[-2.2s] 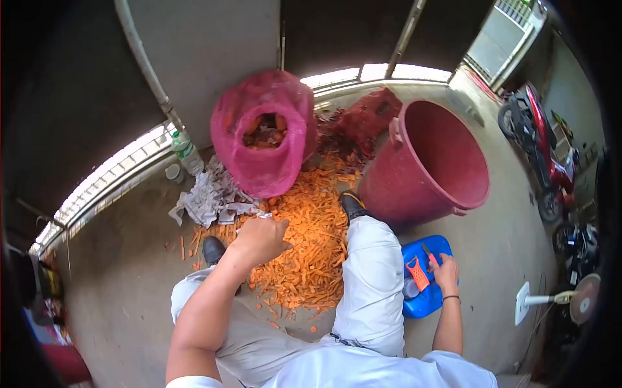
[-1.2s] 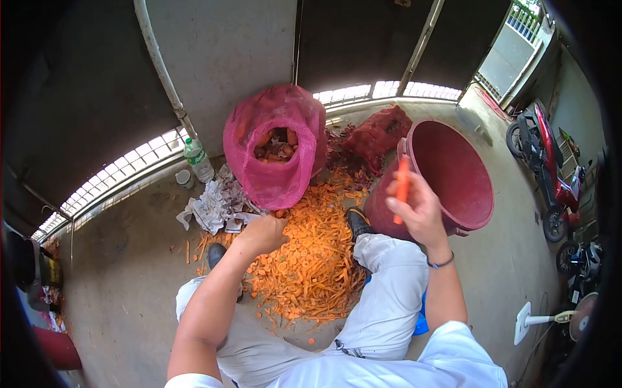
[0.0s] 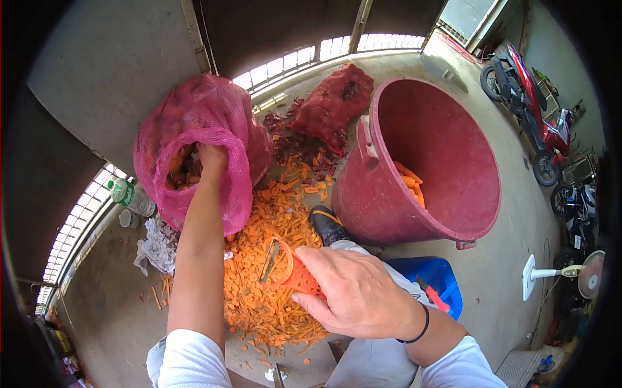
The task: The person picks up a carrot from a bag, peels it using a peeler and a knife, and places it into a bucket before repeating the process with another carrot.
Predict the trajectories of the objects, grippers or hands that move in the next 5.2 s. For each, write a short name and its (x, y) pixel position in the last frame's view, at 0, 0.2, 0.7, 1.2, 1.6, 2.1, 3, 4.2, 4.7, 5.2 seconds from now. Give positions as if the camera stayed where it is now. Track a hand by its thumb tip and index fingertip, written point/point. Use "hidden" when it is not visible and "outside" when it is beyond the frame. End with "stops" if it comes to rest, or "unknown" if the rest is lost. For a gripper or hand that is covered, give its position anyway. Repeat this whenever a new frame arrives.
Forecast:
orange vegetable peeler: (291, 269) (287, 270) (288, 252) (262, 255) (240, 288) (204, 323) (202, 328) (199, 338) (251, 242) (204, 336)
short thick carrot: hidden hidden (199, 163) (157, 257) (157, 341) (168, 316) (184, 321) (187, 337) (183, 352) (188, 338)
left hand: (224, 135)/(215, 131) (209, 135)/(201, 133) (190, 153)/(193, 149) (132, 243)/(158, 224) (123, 338)/(155, 306) (140, 297)/(161, 281) (165, 309)/(178, 303) (166, 322)/(186, 320) (164, 336)/(186, 336) (162, 331)/(182, 317)
right hand: (307, 293)/(305, 252) (302, 297)/(300, 254) (294, 288)/(296, 241) (249, 312)/(237, 247) (239, 329)/(223, 298) (197, 352)/(185, 330) (196, 346)/(189, 335) (191, 356)/(186, 342) (248, 250)/(251, 239) (196, 352)/(190, 339)

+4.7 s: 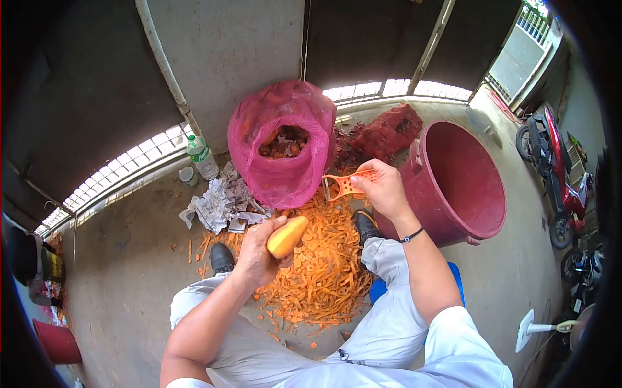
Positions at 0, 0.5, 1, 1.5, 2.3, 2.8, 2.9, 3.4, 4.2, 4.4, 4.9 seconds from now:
orange vegetable peeler: (348, 184) (306, 230) (326, 205) (320, 212) (299, 234) (341, 190) (327, 206) (304, 234) (301, 234) (322, 208) (301, 235)
left hand: (281, 218)/(296, 224) (271, 221)/(291, 215) (266, 212)/(287, 221) (277, 224)/(294, 227) (276, 226)/(291, 226) (271, 221)/(290, 231) (271, 220)/(289, 229) (272, 227)/(285, 231) (274, 228)/(287, 237) (269, 230)/(286, 236) (272, 223)/(290, 234)
right hand: (352, 183)/(355, 177) (314, 224)/(315, 213) (332, 198)/(336, 190) (328, 207)/(332, 199) (305, 231)/(311, 218) (346, 184)/(350, 178) (333, 199)/(339, 188) (310, 228)/(315, 216) (305, 233)/(310, 222) (326, 203)/(332, 195) (308, 233)/(313, 220)

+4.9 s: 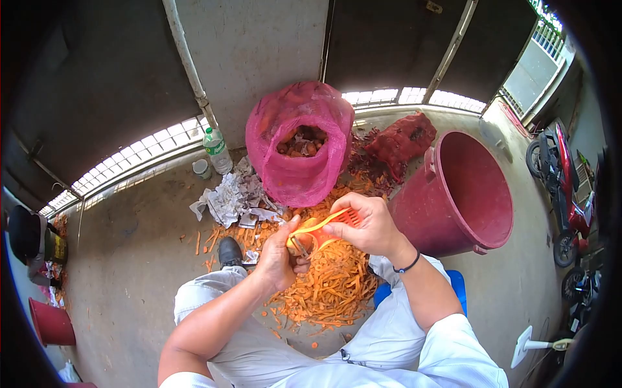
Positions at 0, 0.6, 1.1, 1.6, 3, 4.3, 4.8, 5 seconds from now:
orange vegetable peeler: (322, 230) (320, 230) (324, 227) (327, 233) (379, 172) (412, 175) (356, 204) (336, 226)
short thick carrot: (302, 236) (301, 237) (297, 237) (307, 243) hidden (351, 204) (302, 202) (308, 229)
left hand: (292, 217)/(308, 229) (294, 223)/(307, 232) (289, 220)/(303, 232) (295, 224)/(310, 241) (287, 221)/(291, 231) (351, 200)/(352, 196) (296, 185)/(312, 191) (305, 211)/(320, 219)
right hand: (328, 228)/(334, 216) (328, 224)/(331, 212) (331, 226)/(337, 213) (335, 227)/(340, 215) (386, 168)/(392, 162) (420, 170)/(424, 168) (366, 198)/(369, 189) (343, 224)/(349, 211)

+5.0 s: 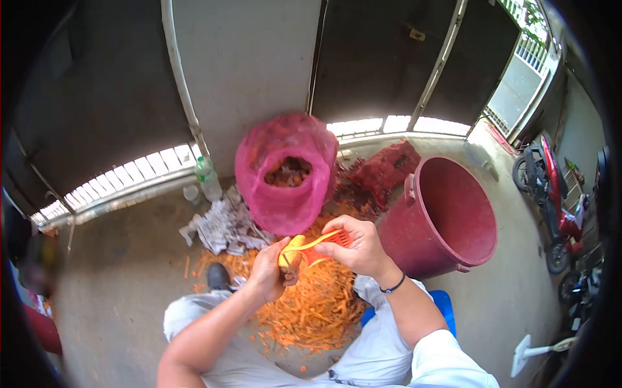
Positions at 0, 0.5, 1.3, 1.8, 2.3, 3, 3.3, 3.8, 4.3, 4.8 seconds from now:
orange vegetable peeler: (315, 248) (310, 254) (307, 258) (324, 243) (310, 257) (348, 221) (332, 236) (346, 220) (337, 237) (325, 246)
short thick carrot: (291, 252) (296, 261) (292, 265) (290, 265) (291, 265) (296, 272) (298, 273) (292, 270) stops
left hand: (287, 236)/(301, 243) (292, 242)/(301, 251) (286, 249)/(294, 257) (284, 251)/(296, 259) (282, 252)/(295, 256) (289, 255)/(299, 263) (292, 256)/(301, 266) (289, 253)/(297, 265) (280, 256)/(296, 258) (281, 262)/(290, 263)
right hand: (321, 247)/(326, 235) (316, 249)/(320, 237) (313, 255)/(318, 245) (328, 243)/(333, 233) (315, 254)/(321, 244) (349, 218)/(355, 209) (338, 233)/(342, 224) (349, 219)/(355, 213) (340, 231)/(346, 222) (330, 243)/(335, 233)

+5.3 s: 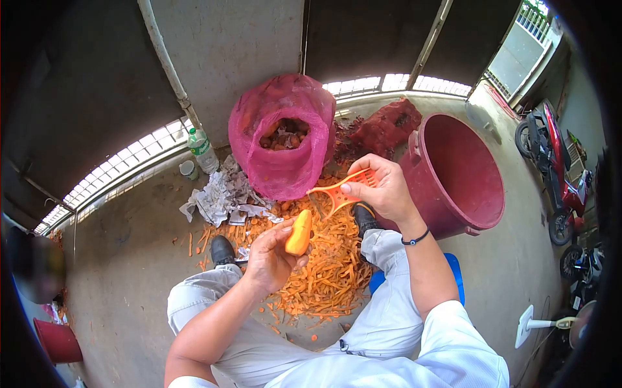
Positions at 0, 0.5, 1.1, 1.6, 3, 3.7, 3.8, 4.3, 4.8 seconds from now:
orange vegetable peeler: (341, 193) (332, 221) (357, 182) (327, 226) (326, 213) (355, 185) (352, 191) (423, 202) (445, 285)
short thick carrot: (299, 233) (310, 238) (311, 241) (309, 242) (302, 231) (307, 240) (304, 239) (296, 234) (295, 244)
left hand: (287, 227)/(301, 219) (317, 254)/(318, 231) (315, 256)/(316, 237) (315, 259)/(316, 245) (297, 243)/(305, 227) (303, 258)/(311, 231) (303, 257)/(311, 230) (307, 253)/(293, 219) (314, 264)/(301, 230)
right hand: (345, 187)/(351, 177) (338, 217)/(342, 202) (363, 180)/(369, 173) (332, 222)/(337, 208) (331, 209)/(339, 197) (360, 181)/(368, 171) (360, 183)/(367, 174) (436, 203)/(440, 200) (449, 287)/(451, 282)

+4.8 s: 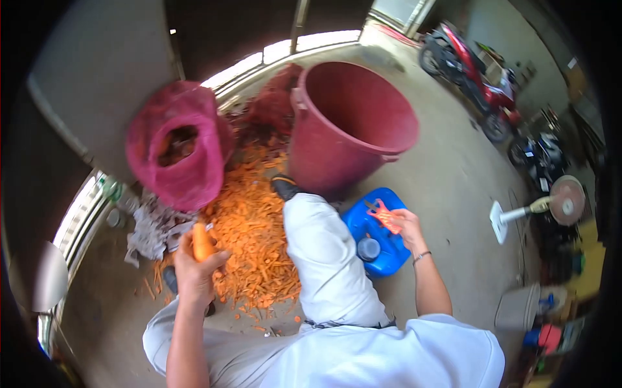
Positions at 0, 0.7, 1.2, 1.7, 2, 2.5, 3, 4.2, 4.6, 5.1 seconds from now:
orange vegetable peeler: (386, 218) (377, 233) hidden hidden hidden hidden hidden hidden hidden hidden
small red-handled knife: (378, 210) (376, 212) (289, 222) (223, 252) (227, 226) (222, 257) (215, 258) (222, 206) (234, 200) (214, 251)
short thick carrot: (202, 242) (211, 238) (222, 244) (218, 249) (224, 253) (216, 248) (208, 247) (210, 247) (211, 246) (204, 241)
left hand: (226, 254)/(204, 228) (221, 254)/(214, 223) (241, 264)/(230, 235) (237, 271)/(228, 244) (242, 273)/(233, 245) (237, 270)/(227, 245) (231, 269)/(222, 246) (228, 262)/(221, 245) (232, 265)/(222, 246) (218, 260)/(217, 240)
right hand: (391, 219)/(390, 213) (380, 219)/(384, 211) (304, 228)/(298, 216) (243, 255)/(241, 242) (246, 229)/(247, 219) (242, 257)/(240, 248) (239, 260)/(236, 245) (233, 213)/(239, 202) (231, 213)/(245, 210) (229, 251)/(236, 241)

